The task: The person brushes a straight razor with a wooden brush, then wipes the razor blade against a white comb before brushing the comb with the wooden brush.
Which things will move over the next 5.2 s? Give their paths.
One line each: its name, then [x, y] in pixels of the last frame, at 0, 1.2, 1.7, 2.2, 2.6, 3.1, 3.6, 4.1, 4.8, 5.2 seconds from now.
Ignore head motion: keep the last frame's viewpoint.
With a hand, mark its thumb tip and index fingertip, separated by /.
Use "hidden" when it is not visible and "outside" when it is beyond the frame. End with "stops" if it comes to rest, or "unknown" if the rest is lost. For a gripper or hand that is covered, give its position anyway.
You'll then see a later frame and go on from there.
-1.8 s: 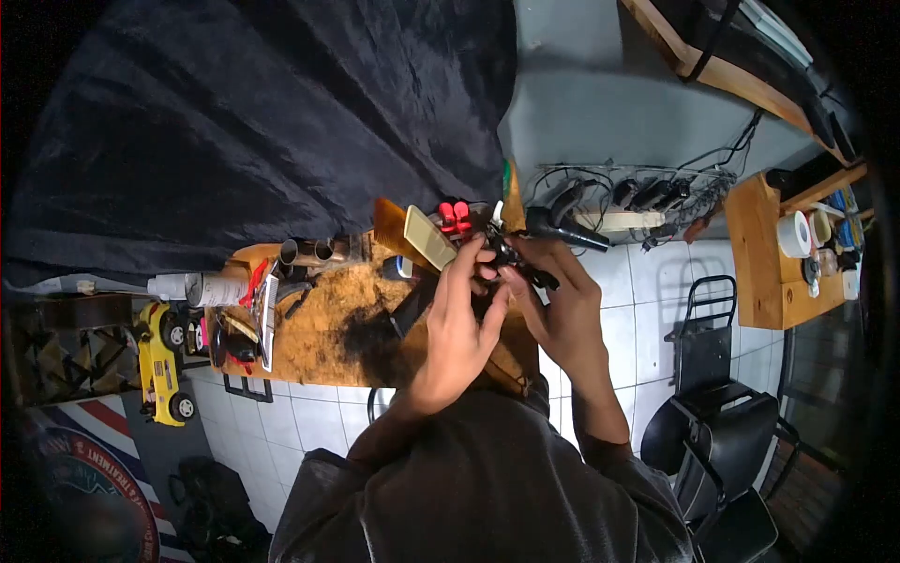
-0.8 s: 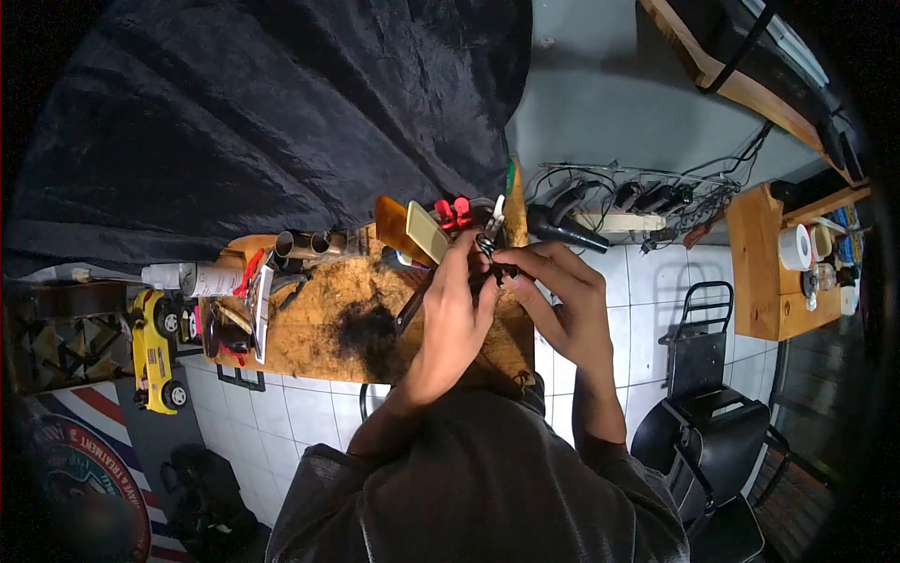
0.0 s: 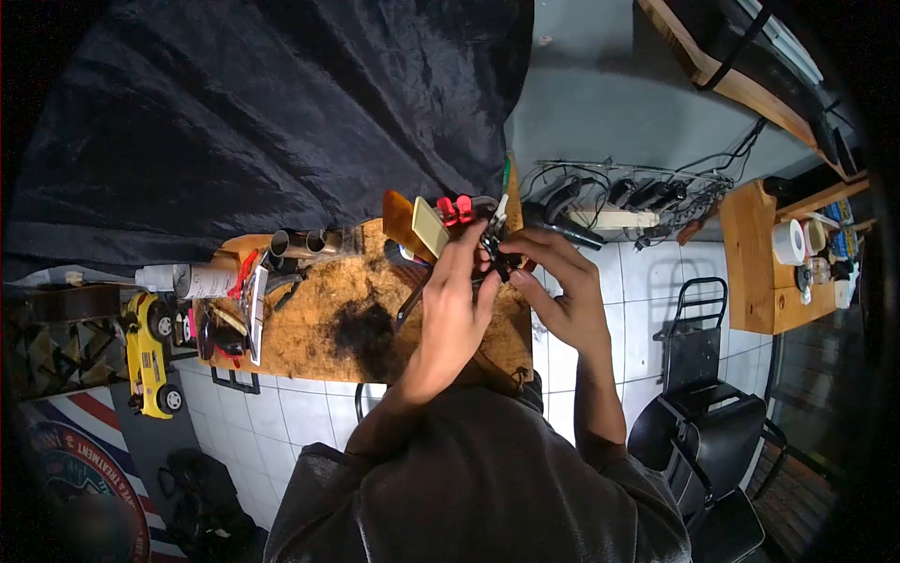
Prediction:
wooden brush: [485, 360] [435, 294] [445, 290] [347, 305] [298, 262] [306, 273] [304, 289] [375, 317] [364, 328] [378, 338]
black-handled straight razor: [284, 298] [284, 298] [284, 298] [284, 298] [284, 298] [275, 310] [264, 323] [294, 336] [300, 366] [310, 359]
left hand: [494, 273]/[482, 224] [489, 346]/[492, 316] [402, 368]/[398, 347] [303, 368]/[297, 351] [278, 364]/[274, 347] [259, 360]/[259, 345] [272, 347]/[277, 336] [272, 342]/[300, 327] [275, 367]/[301, 364] [288, 350]/[313, 366]
right hand: [514, 276]/[509, 246] [495, 341]/[501, 320] [467, 354]/[469, 326] [331, 360]/[341, 327] [297, 302]/[296, 275] [299, 309]/[297, 281] [270, 346]/[275, 328] [305, 376]/[324, 364] [337, 395]/[353, 376] [357, 401]/[378, 384]

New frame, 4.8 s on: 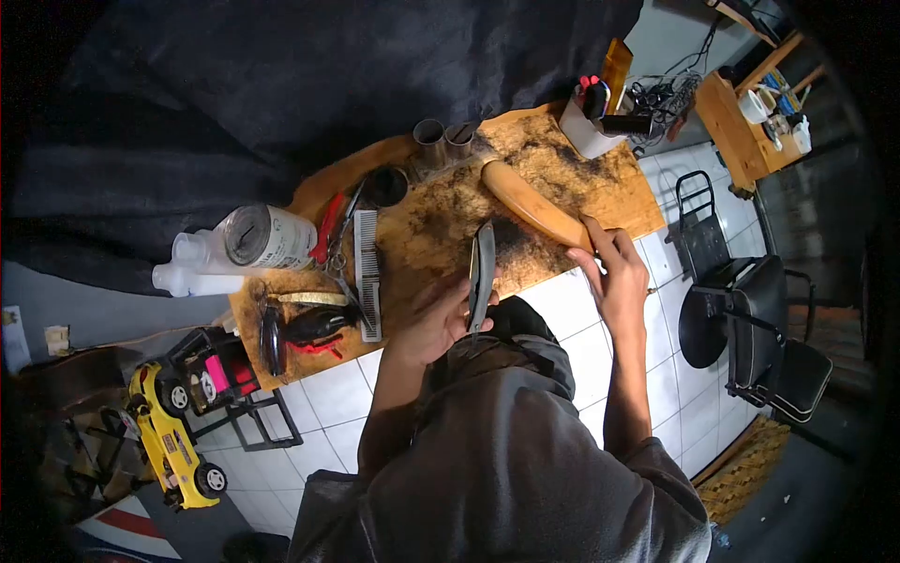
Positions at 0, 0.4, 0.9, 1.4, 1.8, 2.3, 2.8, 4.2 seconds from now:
wooden brush: [537, 208] [554, 216] [571, 224] [584, 215] [561, 244] [547, 232] [544, 205] [523, 245]
black-handled straight razor: [481, 274] [494, 260] [512, 260] [534, 241] [536, 205] [523, 199] [517, 225] [498, 189]
left hand: [461, 278]/[486, 267] [478, 244]/[512, 256] [501, 238]/[518, 236] [530, 231]/[541, 223] [539, 241]/[541, 232] [523, 243]/[518, 235] [516, 240]/[514, 226] [489, 225]/[491, 210]
right hand: [570, 261]/[583, 226] [588, 261]/[602, 231] [606, 258]/[612, 231] [614, 249]/[620, 229] [602, 270]/[607, 241] [592, 249]/[596, 227] [584, 238]/[592, 215] [570, 253]/[569, 215]

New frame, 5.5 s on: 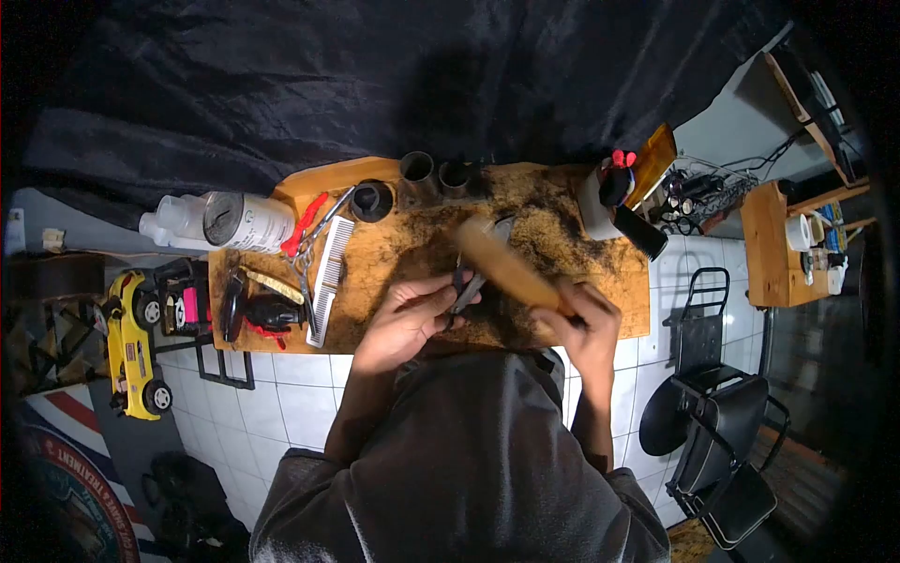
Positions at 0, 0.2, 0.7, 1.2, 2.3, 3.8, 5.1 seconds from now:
wooden brush: [506, 267] [533, 259] [533, 255] [566, 224] [555, 244] [535, 263] [537, 242]
black-handled straight razor: [470, 284] [471, 276] [472, 273] [478, 253] [465, 241] [468, 250] [488, 276]
left hand: [447, 295]/[463, 279] [443, 290]/[461, 279] [442, 286]/[457, 273] [443, 288]/[458, 269] [454, 278]/[455, 258] [448, 284]/[466, 259] [462, 299]/[484, 281]
right hand: [536, 315]/[555, 288] [543, 315]/[564, 286] [548, 309]/[569, 280] [566, 277]/[584, 259] [556, 298]/[578, 272] [546, 315]/[569, 279] [557, 296]/[581, 268]

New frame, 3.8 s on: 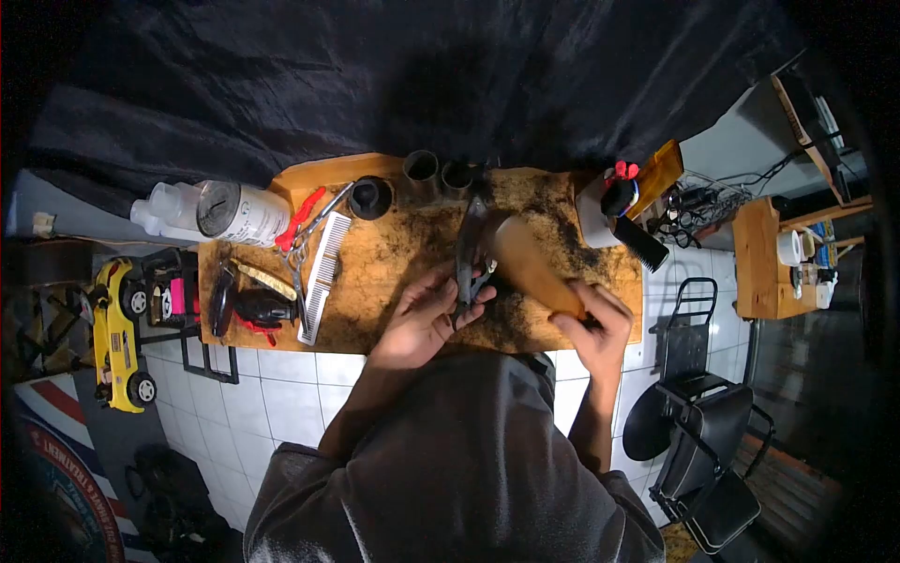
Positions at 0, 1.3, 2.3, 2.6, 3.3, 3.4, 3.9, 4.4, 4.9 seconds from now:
wooden brush: [536, 269] [538, 248] [531, 255] [482, 332] [519, 269] [559, 235] [544, 246] [539, 246] [524, 262]
black-handled straight razor: [470, 253] [488, 279] [479, 277] [482, 259] [470, 298] [489, 273] [486, 282] [480, 275] [481, 293]
left hand: [449, 286]/[467, 262] [461, 302]/[484, 284] [457, 302]/[476, 279] [458, 304]/[476, 276] [458, 305]/[469, 273] [462, 307]/[474, 274] [463, 300]/[471, 272] [459, 300]/[465, 272] [461, 308]/[468, 281]
right hand: [544, 321]/[569, 286] [556, 302]/[580, 276] [547, 307]/[570, 279] [525, 358]/[537, 317] [544, 317]/[562, 287] [565, 291]/[589, 267] [555, 300]/[576, 275] [550, 298]/[573, 274] [542, 310]/[562, 280]

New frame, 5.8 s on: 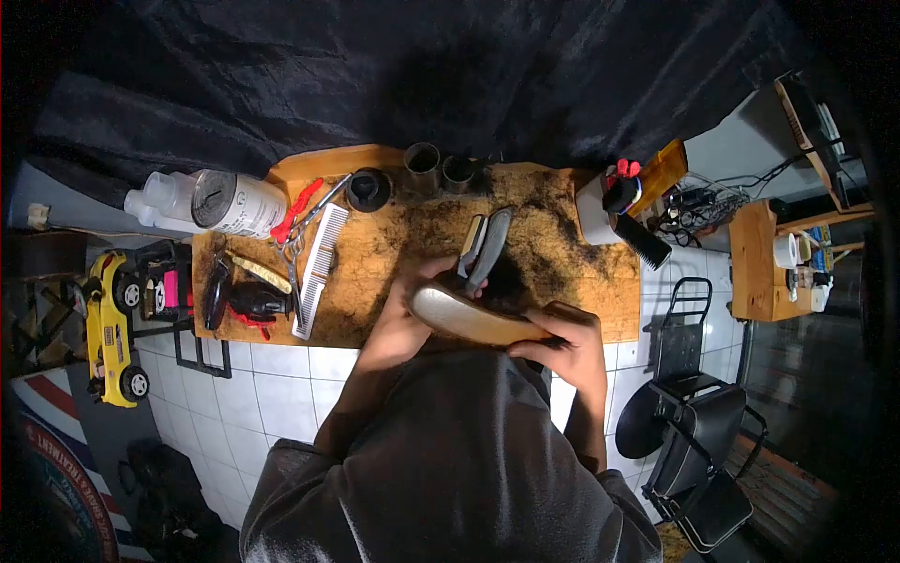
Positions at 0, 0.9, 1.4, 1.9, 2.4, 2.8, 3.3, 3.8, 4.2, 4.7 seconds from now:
wooden brush: [475, 321] [564, 242] [535, 252] [496, 265] [480, 277] [513, 254] [500, 254] [486, 255] [465, 267] [473, 266]
black-handled straight razor: [484, 253] [485, 257] [451, 252] [411, 248] [406, 253] [407, 245] [401, 243] [389, 247] [396, 246] [400, 249]
left hand: [460, 297]/[465, 263] [462, 285]/[467, 263] [434, 263]/[429, 256] [390, 255]/[382, 251] [392, 262]/[386, 259] [389, 258]/[386, 255] [370, 254]/[363, 238] [368, 258]/[357, 243] [371, 255]/[366, 247] [376, 259]/[365, 251]
right hand: [515, 352]/[528, 315] [563, 296]/[589, 271] [549, 312]/[570, 286] [517, 333]/[532, 304] [505, 348]/[515, 320] [528, 324]/[536, 297] [517, 326]/[525, 300] [506, 318]/[521, 295] [490, 332]/[505, 302] [497, 334]/[515, 306]

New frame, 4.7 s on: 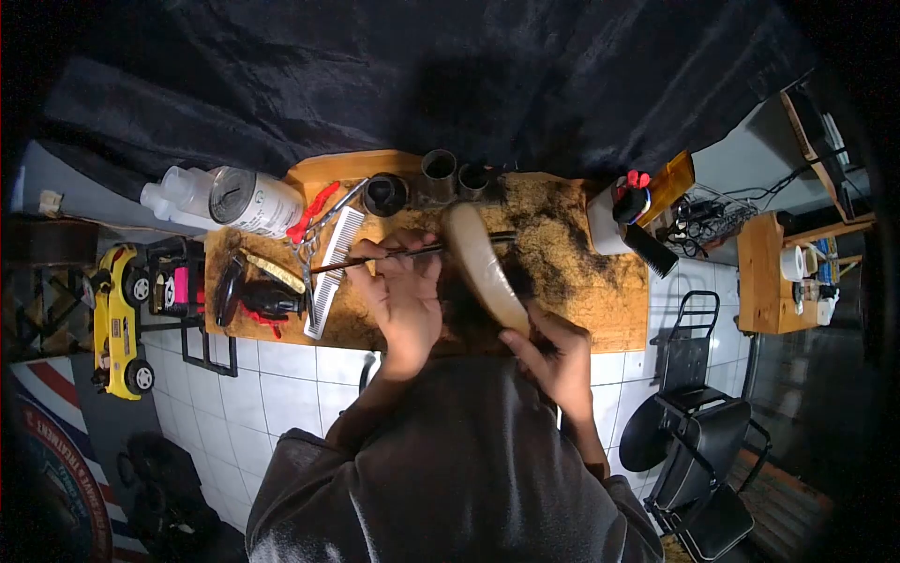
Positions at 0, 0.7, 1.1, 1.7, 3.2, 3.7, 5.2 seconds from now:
wooden brush: [487, 272] [511, 262] [475, 269] [471, 328] [556, 241] [531, 301] [517, 294]
black-handled straight razor: [416, 252] [433, 245] [428, 250] [445, 265] [463, 278] [449, 277] [446, 292]
left hand: [393, 260]/[383, 252] [419, 257]/[414, 229] [428, 258]/[429, 240] [432, 253]/[442, 240] [451, 268]/[463, 252] [435, 265]/[447, 243] [416, 252]/[471, 247]
right hand: [508, 339]/[526, 312] [526, 324]/[546, 299] [498, 335]/[522, 299] [514, 366]/[525, 326] [572, 303]/[593, 275] [563, 346]/[572, 312] [556, 340]/[565, 309]

